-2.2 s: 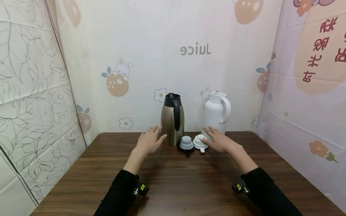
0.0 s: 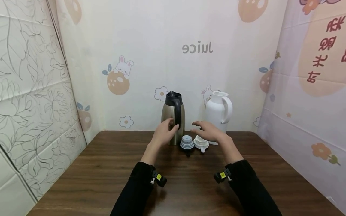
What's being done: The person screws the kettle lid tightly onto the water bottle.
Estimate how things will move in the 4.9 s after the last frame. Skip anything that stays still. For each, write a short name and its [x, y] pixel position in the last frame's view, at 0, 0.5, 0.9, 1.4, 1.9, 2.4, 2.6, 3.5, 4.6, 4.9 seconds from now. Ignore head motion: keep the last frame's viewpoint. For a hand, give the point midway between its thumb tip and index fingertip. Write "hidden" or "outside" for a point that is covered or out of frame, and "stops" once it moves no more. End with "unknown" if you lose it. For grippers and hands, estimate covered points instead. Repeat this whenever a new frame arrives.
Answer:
left hand: [181, 122] [180, 122] [184, 120] [183, 120] [180, 119] [178, 119] [178, 117] [183, 111] [170, 112] [166, 114]

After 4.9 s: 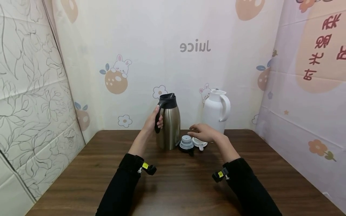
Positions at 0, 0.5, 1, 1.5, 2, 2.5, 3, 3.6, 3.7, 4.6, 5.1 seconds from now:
steel thermos kettle with black handle: [168, 122] [165, 125] [163, 130] [161, 135] [157, 141] [156, 142] [156, 142] [156, 142] [156, 142] [155, 144] [154, 145]
left hand: [164, 113] [157, 116] [149, 119] [141, 122] [133, 125] [133, 124] [138, 120] [139, 119] [139, 119] [136, 121] [136, 121]

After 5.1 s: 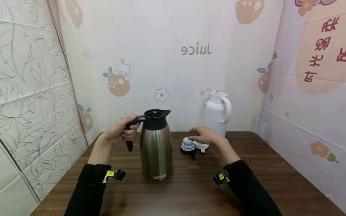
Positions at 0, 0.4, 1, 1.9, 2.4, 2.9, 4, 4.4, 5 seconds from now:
black and grey screw lid: [188, 146] [188, 146] [188, 146] [188, 149] [189, 154] [191, 160] stops
right hand: [194, 135] [190, 137] [189, 141] [190, 145] [191, 151] [193, 157] [195, 158] [195, 159] [196, 163]

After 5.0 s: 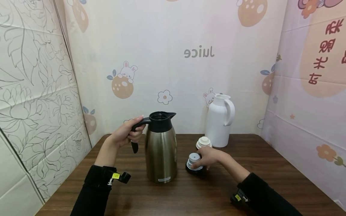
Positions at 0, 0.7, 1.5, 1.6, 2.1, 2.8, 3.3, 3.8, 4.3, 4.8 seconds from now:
black and grey screw lid: [195, 164] [195, 159] [195, 151] [195, 150] [196, 147] [197, 140] [200, 136] [206, 132] [211, 123] [208, 115]
right hand: [199, 166] [200, 161] [199, 152] [199, 151] [198, 147] [200, 141] [204, 132] [210, 122] [217, 114] [215, 106]

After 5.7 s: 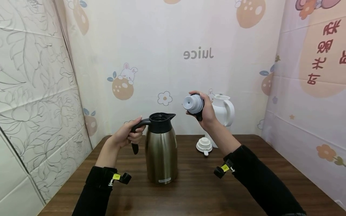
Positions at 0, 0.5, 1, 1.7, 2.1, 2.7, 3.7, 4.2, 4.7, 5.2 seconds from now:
black and grey screw lid: [194, 104] [182, 104] [171, 105] [161, 111] [159, 114] [158, 117] stops
right hand: [200, 93] [187, 93] [174, 94] [159, 104] [156, 109] [153, 114] [151, 118] [150, 117] [152, 115] [153, 118]

